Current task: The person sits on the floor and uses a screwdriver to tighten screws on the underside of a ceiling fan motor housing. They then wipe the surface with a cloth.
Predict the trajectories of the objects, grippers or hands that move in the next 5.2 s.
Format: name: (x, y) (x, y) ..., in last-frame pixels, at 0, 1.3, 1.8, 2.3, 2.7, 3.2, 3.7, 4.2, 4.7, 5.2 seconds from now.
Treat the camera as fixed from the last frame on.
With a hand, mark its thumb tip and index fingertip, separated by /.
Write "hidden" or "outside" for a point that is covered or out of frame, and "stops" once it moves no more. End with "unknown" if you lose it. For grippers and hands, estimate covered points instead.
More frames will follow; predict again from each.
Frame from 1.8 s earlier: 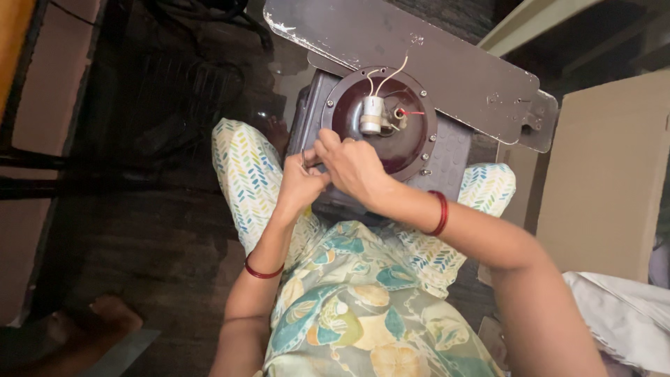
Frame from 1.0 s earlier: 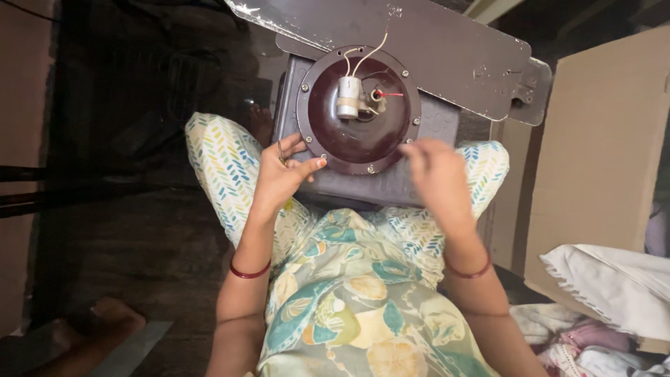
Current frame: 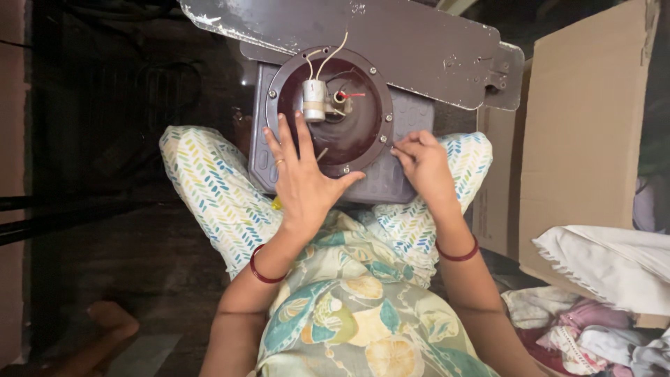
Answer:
maroon ceiling fan motor housing: (329, 112) (328, 123) (328, 129) (334, 127) (336, 127) (332, 130) (338, 125) (333, 123) stops
yellow-handled screwdriver: (298, 180) hidden hidden hidden (304, 172) (279, 140) (326, 195) (338, 195) stops
small silver screw: (393, 150) hidden hidden hidden (389, 89) (392, 117) (394, 146) stops
left hand: (362, 179)/(296, 112) (289, 95)/(261, 101) (294, 102)/(279, 74) (329, 107)/(283, 68) (367, 186)/(313, 111) (329, 180)/(312, 94) (372, 175)/(365, 156) (377, 192)/(382, 148) stops
right hand: (394, 153)/(397, 142) (347, 54)/(347, 51) (381, 88)/(383, 88) (405, 108)/(405, 109) (390, 85)/(390, 87) (402, 145)/(398, 144) (400, 145)/(400, 141) (409, 148)/(404, 140) (401, 144)/(397, 136) (402, 144)/(397, 136)

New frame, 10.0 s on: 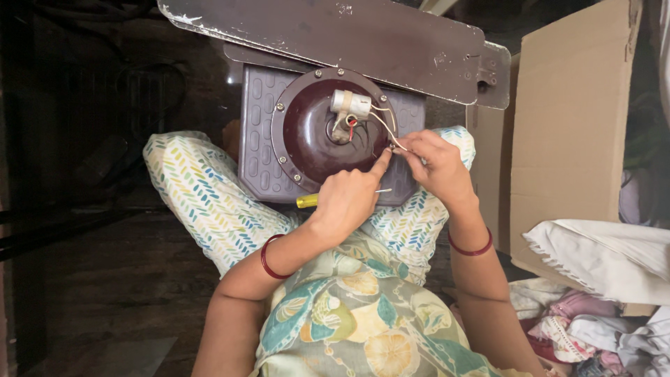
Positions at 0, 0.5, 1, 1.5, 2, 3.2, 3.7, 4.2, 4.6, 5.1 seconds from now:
left hand: (374, 191)/(385, 146) (376, 190)/(385, 142) (375, 192)/(386, 140) (375, 189)/(384, 137) (378, 189)/(381, 134) (377, 187)/(378, 132) stops

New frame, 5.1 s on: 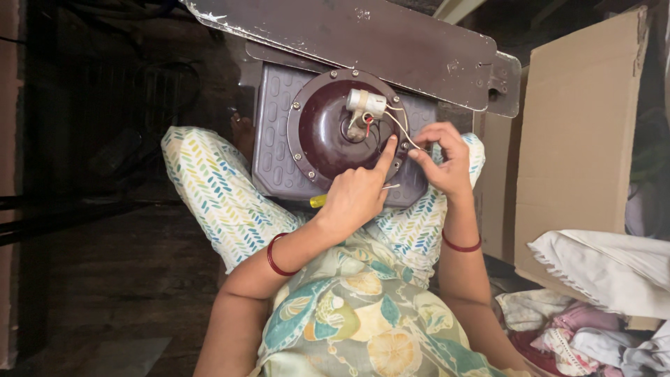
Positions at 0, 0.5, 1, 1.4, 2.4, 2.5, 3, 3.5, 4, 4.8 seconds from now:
maroon ceiling fan motor housing: (348, 130) (348, 130) (348, 130) (348, 130) (349, 135) (349, 135) (347, 134) (349, 136) (343, 137) (339, 140)
yellow-handled screwdriver: (355, 194) (354, 194) (354, 194) (354, 194) (363, 199) (365, 201) (363, 198) (366, 201) (369, 201) (339, 207)
left hand: (385, 189)/(387, 133) (385, 190)/(387, 133) (385, 190)/(387, 133) (383, 189)/(387, 133) (392, 188)/(388, 136) (396, 187)/(389, 136) (392, 191)/(385, 132) (391, 194)/(381, 129) (394, 185)/(373, 131) (358, 199)/(363, 143)
right hand: (412, 151)/(420, 140) (410, 150)/(427, 131) (408, 148)/(426, 134) (407, 145)/(428, 131) (412, 144)/(435, 158) (412, 142)/(432, 160) (413, 143)/(415, 132) (414, 152)/(415, 140) (401, 136)/(407, 135) (405, 155)/(401, 144)

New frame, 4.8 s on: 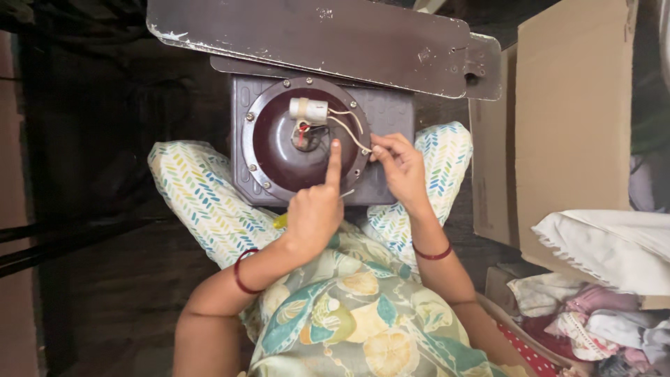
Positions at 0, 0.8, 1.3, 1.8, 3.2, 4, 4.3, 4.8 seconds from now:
maroon ceiling fan motor housing: (307, 140) (298, 143) (294, 141) stops
yellow-handled screwdriver: (314, 207) (299, 215) (310, 214) (301, 220) (309, 226) (308, 225) (308, 224) (303, 224)
small silver screw: (365, 151) (347, 152) stops
small silver screw: hidden hidden hidden hidden (364, 168) (347, 171) stops
left hand: (333, 197)/(330, 140) (321, 205)/(317, 150) (339, 197)/(318, 149) (331, 203)/(325, 160) (338, 209)/(341, 165) (338, 210)/(338, 169) (338, 209)/(337, 169) (330, 202)/(326, 165)
right hand: (376, 148)/(371, 137) (375, 139)/(366, 125) (374, 137)/(375, 125) (371, 152)/(373, 148) (369, 173)/(363, 159) (354, 175)/(346, 163) (350, 179)/(344, 165) (342, 181)/(350, 160)

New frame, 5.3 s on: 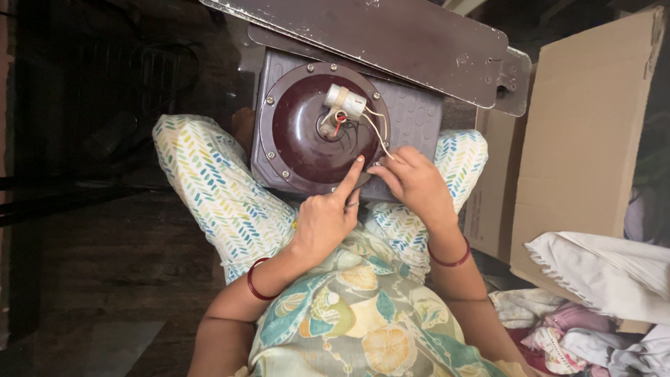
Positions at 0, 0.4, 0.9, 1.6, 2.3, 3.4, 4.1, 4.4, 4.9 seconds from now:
right hand: (374, 173)/(384, 163) (386, 177)/(376, 160) (379, 174)/(385, 164) (379, 174)/(382, 160) (381, 178)/(396, 135) (379, 182)/(409, 151) (382, 174)/(387, 158) (377, 179)/(380, 160) (379, 174)/(380, 164)

